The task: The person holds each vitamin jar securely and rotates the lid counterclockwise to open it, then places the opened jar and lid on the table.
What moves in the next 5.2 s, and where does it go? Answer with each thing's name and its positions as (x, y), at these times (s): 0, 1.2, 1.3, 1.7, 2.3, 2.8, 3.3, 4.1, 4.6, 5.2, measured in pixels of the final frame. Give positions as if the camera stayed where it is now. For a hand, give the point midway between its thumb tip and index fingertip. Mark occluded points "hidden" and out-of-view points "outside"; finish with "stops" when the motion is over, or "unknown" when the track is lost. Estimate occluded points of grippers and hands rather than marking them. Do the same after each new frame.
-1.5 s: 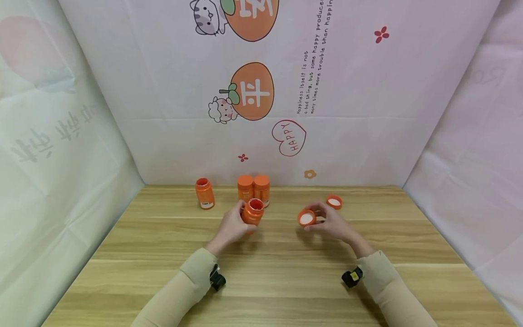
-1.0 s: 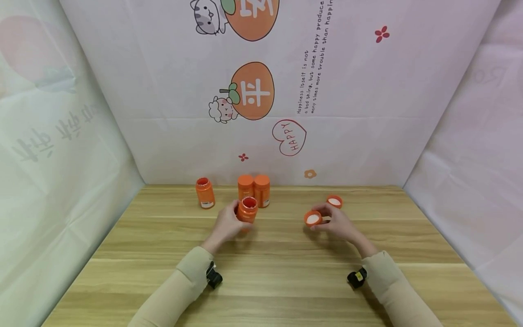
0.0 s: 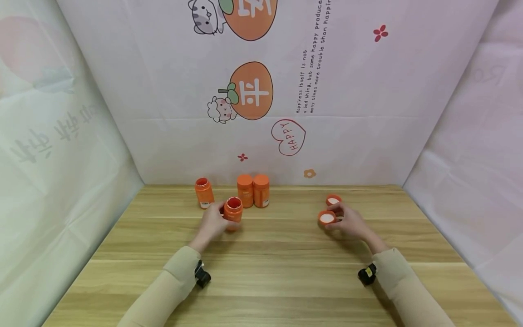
open orange vitamin jar: (233, 211) (219, 210) (218, 210) (214, 209) (209, 208) (205, 208) (201, 207) stops
left hand: (241, 214) (226, 213) (225, 213) (221, 212) (215, 211) (211, 210) (208, 209) (204, 207) stops
right hand: (332, 218) (339, 216) (340, 216) (341, 216) (341, 216) (341, 215) stops

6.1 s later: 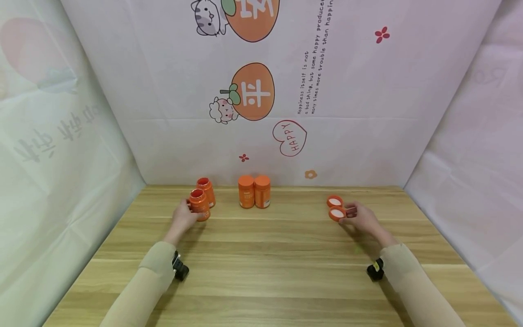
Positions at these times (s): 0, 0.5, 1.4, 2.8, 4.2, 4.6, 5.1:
left hand: (203, 207) (198, 213) (208, 224) (227, 218) (242, 206) (245, 202) (247, 196)
right hand: (347, 213) (351, 217) (343, 229) (318, 226) (302, 218) (298, 217) (296, 216)

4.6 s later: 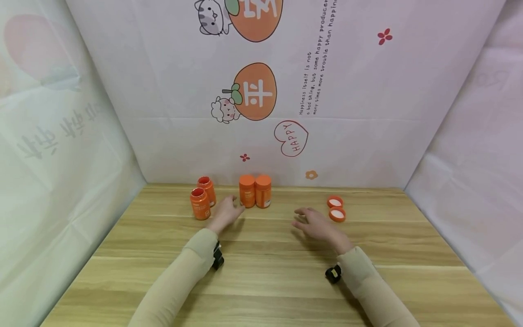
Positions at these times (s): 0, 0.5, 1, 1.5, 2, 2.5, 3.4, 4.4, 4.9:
orange vitamin jar: (248, 195) (248, 195) (247, 195) (247, 195) (246, 196) (245, 200) (252, 205) (258, 210) (257, 213)
orange screw lid: (247, 180) (247, 180) (247, 180) (247, 180) (246, 181) (244, 185) (252, 190) (263, 197) (265, 200)
left hand: (245, 201) (248, 195) (251, 194) (252, 194) (252, 195) (251, 198) (257, 205) (263, 213) (262, 215)

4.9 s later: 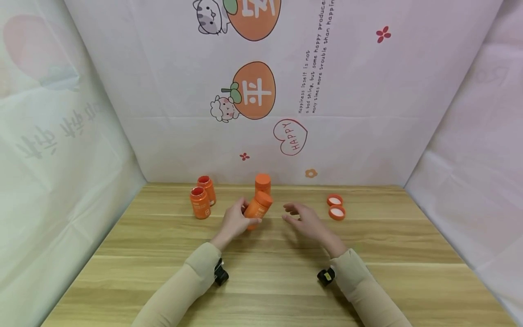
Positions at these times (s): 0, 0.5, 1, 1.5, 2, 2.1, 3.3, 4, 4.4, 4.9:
orange vitamin jar: (257, 212) (258, 215) (262, 219) (266, 223) (269, 225) (269, 225) (271, 227) stops
orange screw lid: (264, 199) (268, 205) (274, 212) (279, 216) (283, 219) stops
left hand: (261, 214) (263, 218) (266, 224) (271, 228) (275, 229) (275, 230) stops

